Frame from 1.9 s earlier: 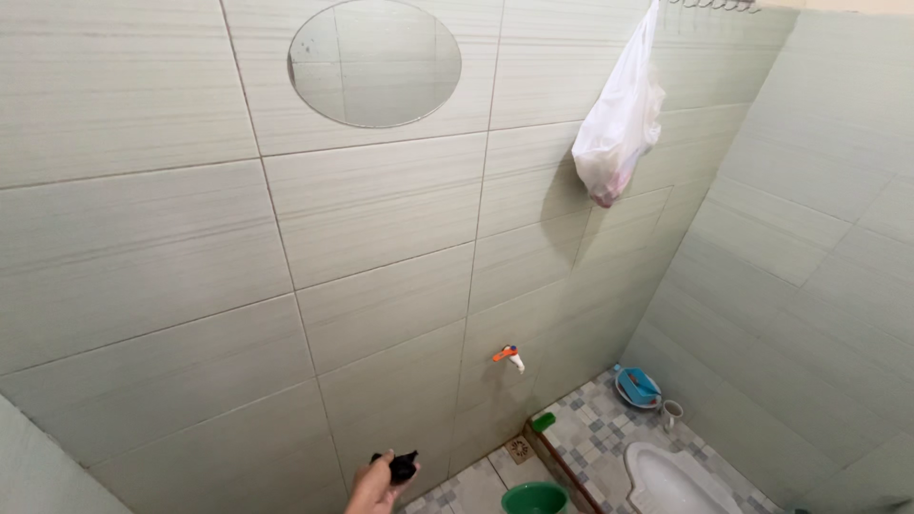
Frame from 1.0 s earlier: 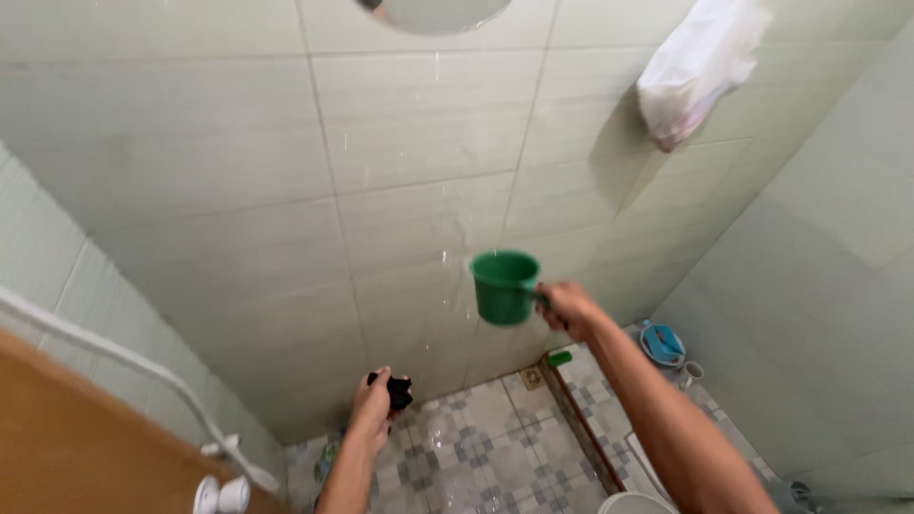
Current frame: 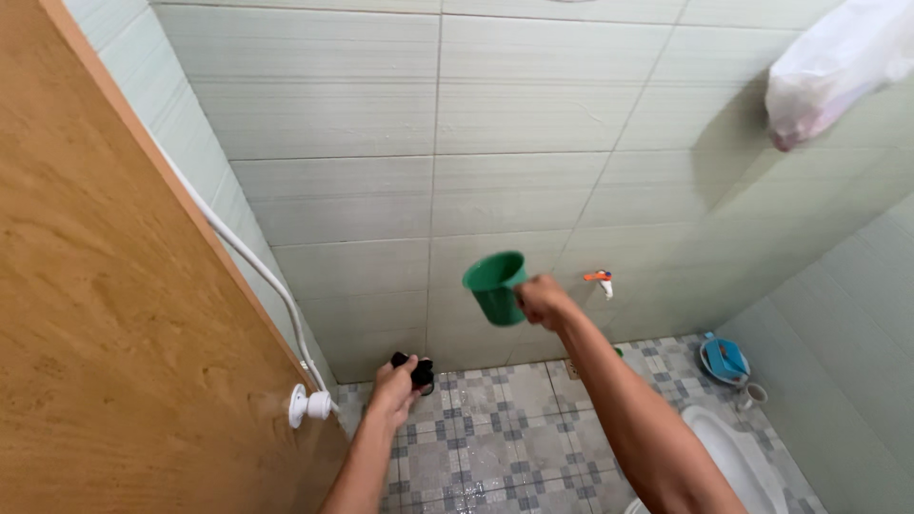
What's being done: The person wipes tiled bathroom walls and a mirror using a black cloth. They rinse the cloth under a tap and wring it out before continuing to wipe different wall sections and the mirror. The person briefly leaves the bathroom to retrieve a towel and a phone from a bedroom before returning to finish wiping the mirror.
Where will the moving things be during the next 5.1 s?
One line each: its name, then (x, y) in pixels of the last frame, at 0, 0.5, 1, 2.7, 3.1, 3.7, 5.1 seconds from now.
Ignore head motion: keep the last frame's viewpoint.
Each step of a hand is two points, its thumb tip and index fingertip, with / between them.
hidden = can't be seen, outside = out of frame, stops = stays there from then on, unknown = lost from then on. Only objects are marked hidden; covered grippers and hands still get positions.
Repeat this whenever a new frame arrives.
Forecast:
black cloth: (417, 371) (468, 337) (610, 250) (845, 141) (793, 182) (739, 223) (792, 257)
green plastic water dipper: (497, 287) (617, 361) (747, 277) outside outside hidden hidden
left hand: (413, 358)/(419, 358) (475, 315)/(476, 327) (618, 241)/(619, 264) (864, 133)/(853, 143) (800, 180)/(809, 181) (747, 207)/(754, 219) (813, 256)/(813, 275)
right hand: (516, 290)/(522, 300) (637, 366)/(650, 361) (792, 252)/(802, 255) outside unknown

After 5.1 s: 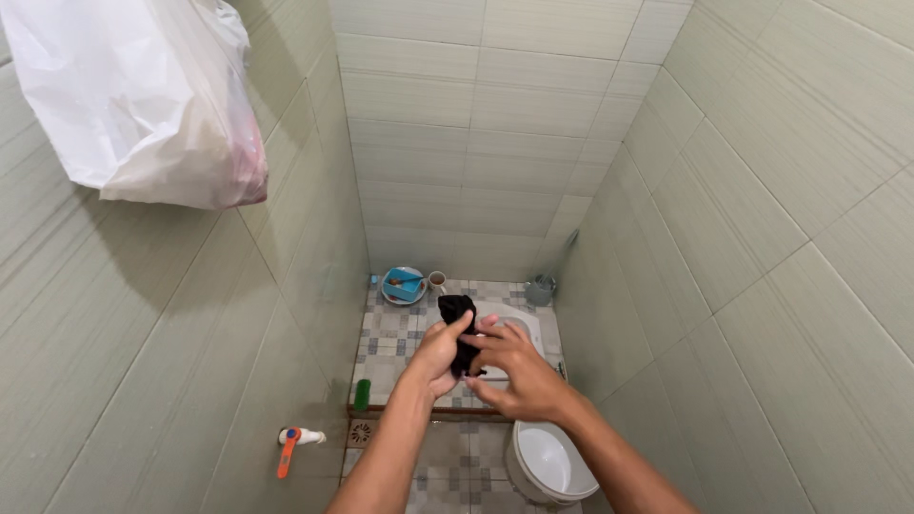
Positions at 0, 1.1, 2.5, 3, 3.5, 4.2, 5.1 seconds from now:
black cloth: (460, 333) (430, 347) hidden hidden hidden outside hidden
left hand: (463, 305)/(483, 317) (406, 313)/(424, 320) (378, 325)/(390, 350) (407, 355)/(408, 349) (505, 400)/(508, 408) outside unknown
right hand: (484, 367)/(481, 352) (441, 372)/(439, 350) (445, 337)/(435, 353) (493, 362)/(479, 375) (606, 449)/(594, 459) outside unknown

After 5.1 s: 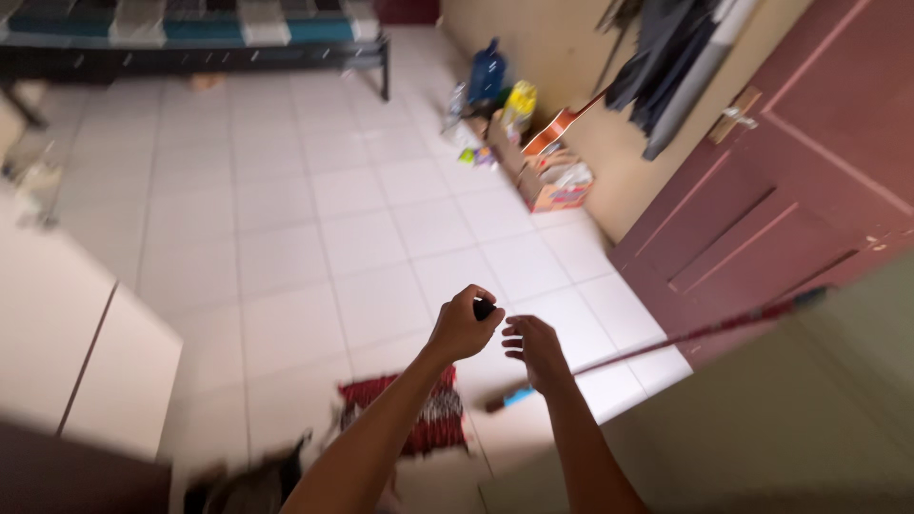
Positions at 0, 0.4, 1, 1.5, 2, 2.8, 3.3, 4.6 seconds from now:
black cloth: (483, 307) (465, 139) (579, 97) (697, 130) (872, 185) outside outside outside
left hand: (501, 311)/(488, 304) (483, 136)/(475, 134) (590, 99)/(586, 97) (708, 132)/(706, 133) (879, 186)/(878, 191) outside outside outside
right hand: (512, 318)/(506, 321) (526, 185)/(524, 193) (654, 193)/(647, 202) (781, 227)/(773, 231) (907, 272)/(900, 278) outside outside outside

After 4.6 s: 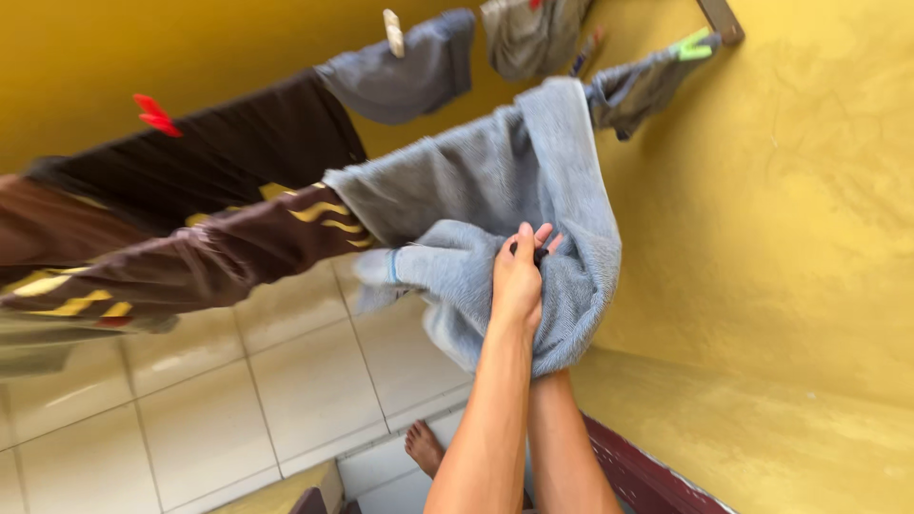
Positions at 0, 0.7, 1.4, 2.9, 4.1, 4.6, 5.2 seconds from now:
black cloth: (531, 253) (506, 376) hidden outside outside hidden outside
gray-blue towel: (507, 221) (500, 224) (484, 226) hidden hidden hidden hidden
left hand: (520, 232)/(536, 236) (481, 299)/(505, 329) (488, 301)/(485, 295) outside unknown
right hand: (541, 283)/(514, 279) (488, 225)/(470, 220) (372, 269)/(366, 263) outside outside outside outside

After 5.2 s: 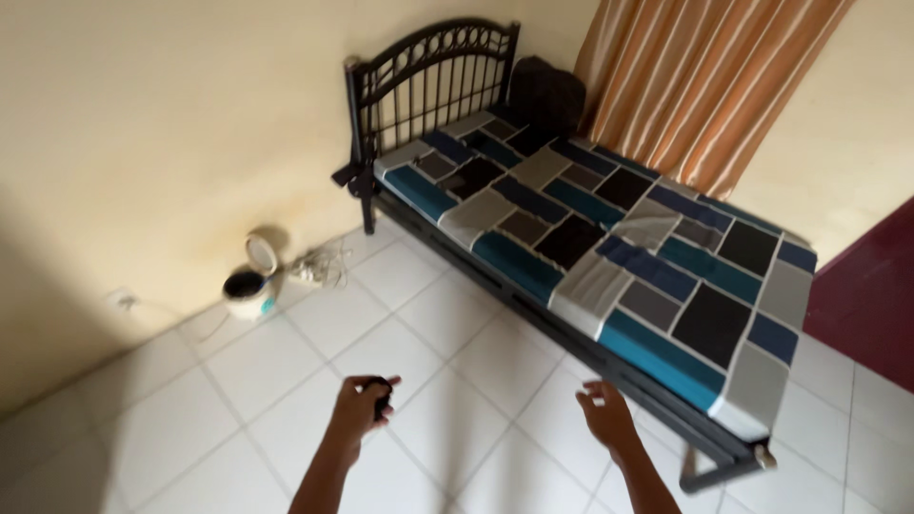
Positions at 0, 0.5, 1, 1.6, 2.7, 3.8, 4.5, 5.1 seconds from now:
black cloth: (378, 398) (439, 223) (408, 132) (421, 76) (457, 125) (471, 87) (512, 94) (421, 178)
dark smartphone: hidden (477, 142) (477, 142) (477, 142) (479, 125) (475, 74) hidden hidden
left hand: (383, 389)/(380, 384) (439, 215)/(441, 218) (405, 122)/(411, 128) (428, 71)/(426, 77) (459, 126)/(456, 121) (475, 85)/(474, 87) (513, 83)/(515, 87) (445, 163)/(447, 174)
right hand: (579, 395)/(583, 388) (562, 258)/(565, 261) (504, 146)/(506, 148) (478, 104)/(483, 106) (471, 122)/(485, 123) (497, 113)/(505, 114) (510, 99)/(513, 106) (402, 185)/(410, 190)

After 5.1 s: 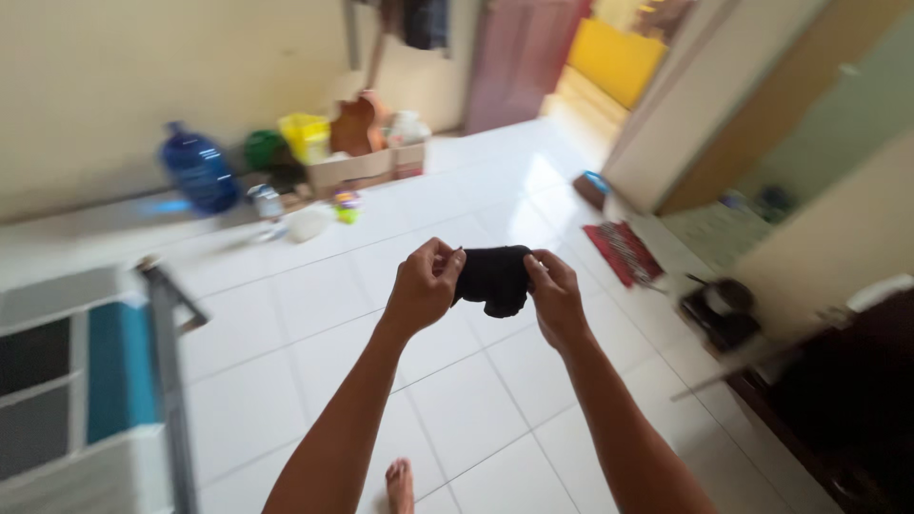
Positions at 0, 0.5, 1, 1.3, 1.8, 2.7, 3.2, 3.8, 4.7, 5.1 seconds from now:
black cloth: (494, 277) (683, 132) (797, 86) (810, 49) (821, 30) outside outside outside outside outside
left hand: (462, 252)/(455, 264) (669, 107)/(657, 118) (791, 70)/(781, 83) (807, 34)/(802, 42) (829, 7)/(825, 13) outside outside outside outside outside
right hand: (528, 255)/(514, 263) (720, 116)/(708, 120) (826, 57)/(823, 54) (819, 46)/(845, 33) (854, 22)/(858, 21) outside outside outside outside outside

